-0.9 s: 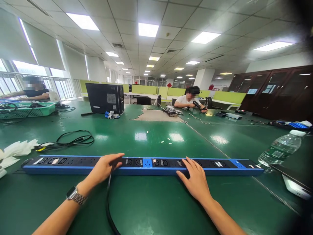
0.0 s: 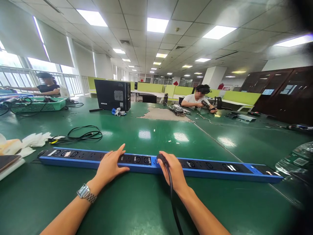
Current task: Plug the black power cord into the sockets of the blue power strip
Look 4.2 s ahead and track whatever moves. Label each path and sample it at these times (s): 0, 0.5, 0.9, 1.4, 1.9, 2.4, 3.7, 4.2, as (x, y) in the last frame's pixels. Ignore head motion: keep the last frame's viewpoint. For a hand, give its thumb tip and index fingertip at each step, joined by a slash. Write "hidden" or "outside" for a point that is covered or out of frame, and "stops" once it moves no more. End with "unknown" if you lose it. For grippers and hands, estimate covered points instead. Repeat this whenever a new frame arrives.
black power cord with plug: (162, 159) (160, 159) (156, 162) (149, 146) (124, 158) (125, 158) (191, 168) (151, 157)
left hand: (127, 166)/(125, 144) (127, 166)/(126, 144) (137, 165)/(138, 150) (152, 147)/(152, 140) (130, 158)/(132, 151) (123, 164)/(124, 142) (187, 167)/(192, 160) (150, 157)/(155, 150)
right hand: (160, 158)/(158, 152) (158, 159)/(157, 156) (156, 163)/(155, 152) (160, 168)/(165, 151) (158, 167)/(161, 153) (123, 161)/(122, 153) (184, 170)/(189, 157) (182, 171)/(187, 158)

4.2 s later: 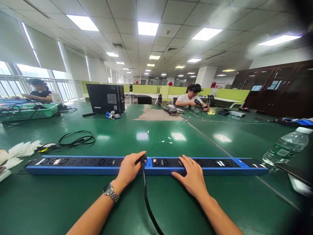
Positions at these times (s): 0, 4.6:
black power cord with plug: (142, 159) (175, 153)
left hand: (141, 159)/(146, 152) (137, 197)/(143, 197)
right hand: (174, 171)/(179, 158) (169, 149)/(171, 144)

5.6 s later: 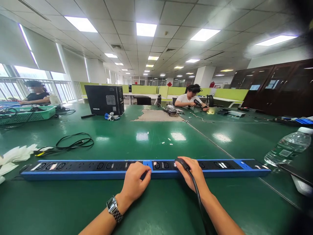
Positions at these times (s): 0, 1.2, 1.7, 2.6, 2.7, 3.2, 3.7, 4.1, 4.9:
black power cord with plug: (182, 163) (111, 152) (118, 166) (151, 163) (149, 166) (150, 167) (113, 161) (119, 166) (175, 162)
left hand: (149, 170)/(151, 172) (116, 152)/(117, 143) (119, 170)/(121, 153) (119, 174)/(118, 153) (119, 174)/(117, 154) (153, 170)/(156, 160) (121, 157)/(120, 151) (123, 167)/(126, 157) (119, 175)/(116, 153)
right hand: (177, 163)/(177, 160) (173, 173)/(179, 159) (169, 174)/(174, 158) (144, 161)/(146, 159) (143, 163)/(146, 160) (154, 169)/(157, 156) (150, 172)/(156, 159) (149, 173)/(155, 159) (168, 155)/(167, 156)

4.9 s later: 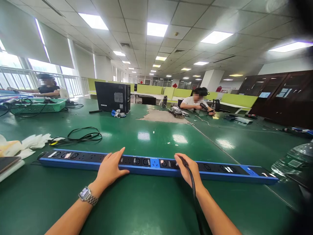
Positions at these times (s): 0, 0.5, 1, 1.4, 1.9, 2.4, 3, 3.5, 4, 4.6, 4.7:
black power cord with plug: (183, 161) (187, 163) (188, 169) (161, 145) (156, 163) (205, 148) (189, 164) (187, 167) (189, 148) (155, 163) (152, 163)
left hand: (127, 169)/(125, 148) (128, 168)/(126, 150) (183, 173)/(187, 161) (166, 148)/(165, 140) (157, 167)/(158, 154) (152, 172)/(151, 155) (152, 172)/(151, 157) (185, 172)/(186, 158) (190, 149)/(191, 141) (158, 163)/(159, 157) (156, 163)/(158, 157)
right hand: (177, 154)/(175, 155) (179, 160)/(178, 160) (183, 172)/(185, 158) (180, 172)/(185, 158) (177, 171)/(182, 158) (196, 150)/(197, 144) (183, 163)/(182, 159) (181, 174)/(187, 160) (180, 174)/(184, 160) (179, 174)/(181, 162) (179, 173)/(180, 162)

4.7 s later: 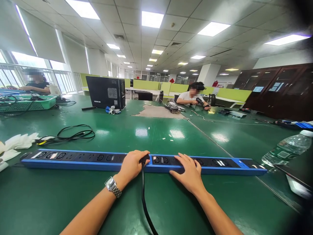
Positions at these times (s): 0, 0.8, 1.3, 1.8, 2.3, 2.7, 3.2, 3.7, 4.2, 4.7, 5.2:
black power cord with plug: (144, 159) (180, 160) (179, 162) (141, 142) (115, 159) (117, 158) (164, 150) (176, 160) (181, 159) (144, 158) (148, 159)
left hand: (149, 160)/(151, 154) (143, 165)/(141, 149) (174, 167)/(176, 155) (145, 143)/(146, 135) (121, 160)/(125, 151) (115, 164)/(115, 145) (118, 166)/(114, 144) (130, 163)/(130, 149) (181, 155)/(184, 152) (148, 159)/(149, 152) (141, 166)/(140, 148)
right hand: (172, 168)/(174, 157) (176, 156)/(175, 152) (174, 166)/(177, 153) (172, 170)/(179, 155) (171, 170)/(179, 156) (119, 167)/(128, 150) (157, 148)/(157, 143) (170, 160)/(171, 153) (173, 166)/(177, 156) (170, 167)/(177, 155) (149, 166)/(152, 153)

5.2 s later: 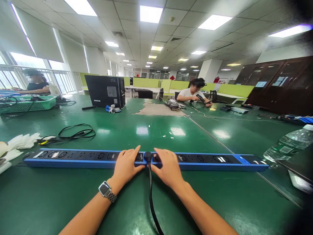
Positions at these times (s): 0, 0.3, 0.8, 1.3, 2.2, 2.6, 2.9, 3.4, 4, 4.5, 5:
black power cord with plug: (148, 157) (169, 146) (178, 158) (179, 161) (117, 156) (119, 156) (118, 157) (152, 154) (147, 158) (122, 148) (117, 154)
left hand: (141, 164)/(140, 147) (142, 165)/(140, 147) (141, 164)/(140, 147) (177, 162)/(181, 154) (121, 156)/(125, 148) (121, 160)/(125, 147) (120, 162)/(116, 141) (123, 164)/(117, 141) (136, 164)/(137, 149) (124, 149)/(124, 141) (120, 155)/(123, 149)
right hand: (150, 163)/(153, 151) (161, 144)/(160, 140) (171, 154)/(170, 152) (175, 165)/(179, 152) (172, 166)/(180, 153) (170, 166)/(177, 153) (128, 163)/(130, 151) (149, 152)/(148, 147) (148, 164)/(148, 149) (156, 165)/(159, 152) (148, 165)/(150, 154)

